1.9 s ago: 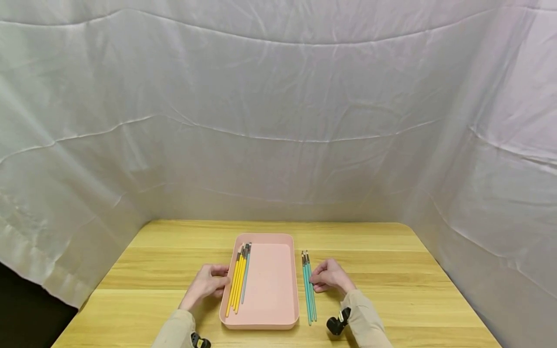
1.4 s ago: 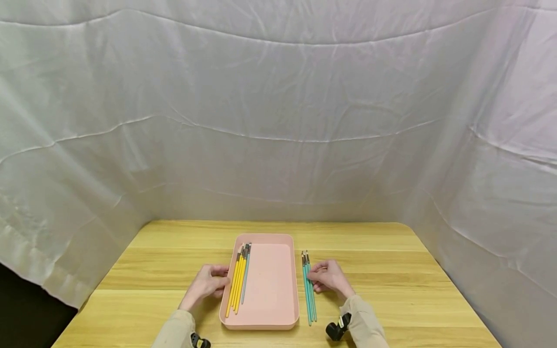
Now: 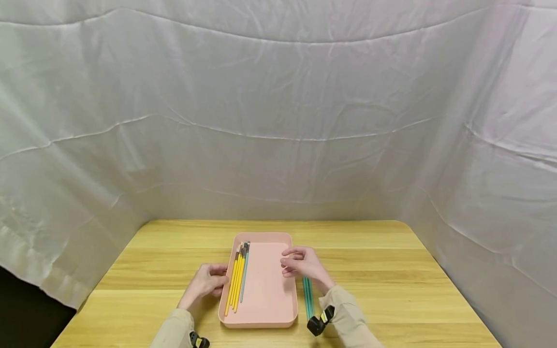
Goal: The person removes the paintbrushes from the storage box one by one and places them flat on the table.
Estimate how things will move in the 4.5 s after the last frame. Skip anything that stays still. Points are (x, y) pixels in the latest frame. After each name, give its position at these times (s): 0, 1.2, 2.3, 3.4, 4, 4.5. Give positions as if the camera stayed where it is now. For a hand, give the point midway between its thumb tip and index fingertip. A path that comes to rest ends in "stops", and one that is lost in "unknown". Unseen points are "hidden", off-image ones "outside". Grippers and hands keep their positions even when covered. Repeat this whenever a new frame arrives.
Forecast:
right hand: (283, 259) (255, 261) (247, 272) stops

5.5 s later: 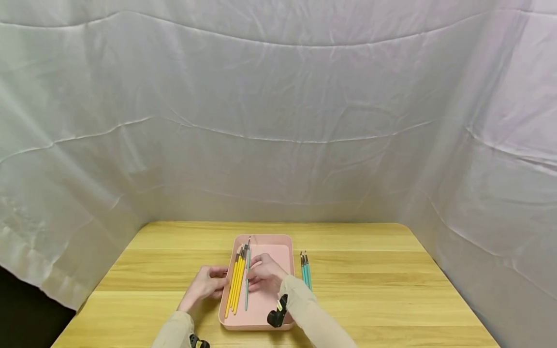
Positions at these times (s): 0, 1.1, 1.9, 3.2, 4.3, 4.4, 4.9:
teal paintbrush: (248, 273) (262, 276) (298, 277) (313, 282) stops
right hand: (248, 274) (263, 271) (297, 272) (314, 281) stops

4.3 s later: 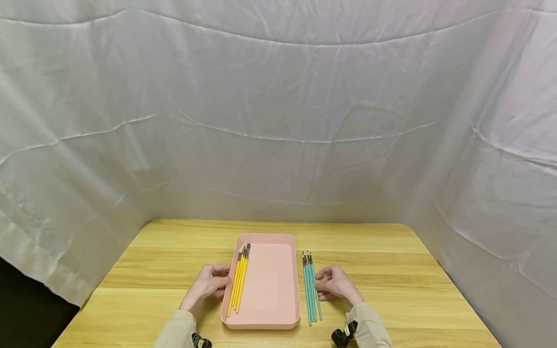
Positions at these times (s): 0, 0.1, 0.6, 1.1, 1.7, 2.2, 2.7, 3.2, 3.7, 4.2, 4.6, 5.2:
right hand: (317, 285) (317, 284) (316, 281) (314, 273) (311, 270) (303, 269) (295, 266) (284, 263) (274, 260) (264, 257) (256, 257) (249, 266)

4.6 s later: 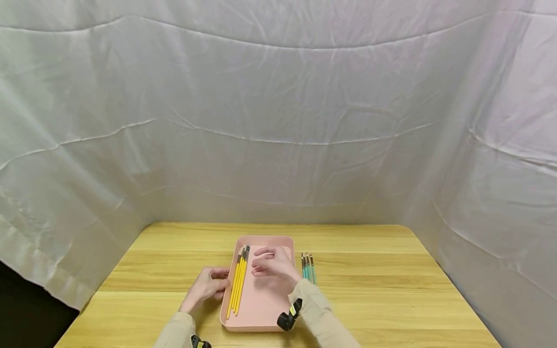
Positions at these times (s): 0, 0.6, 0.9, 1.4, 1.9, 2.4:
right hand: (255, 259) (248, 268) (248, 271) stops

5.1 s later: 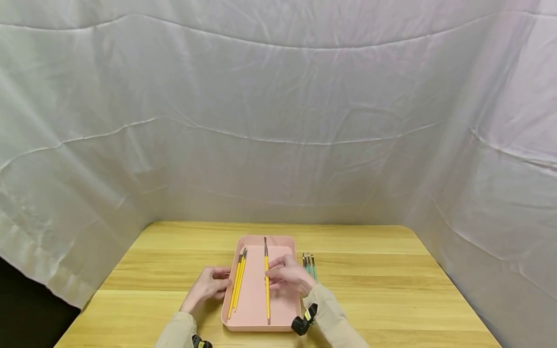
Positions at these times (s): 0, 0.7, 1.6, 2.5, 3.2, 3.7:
yellow paintbrush: (267, 277) (288, 278) (312, 281) (322, 283) stops
right hand: (267, 272) (288, 274) (312, 275) (322, 277) stops

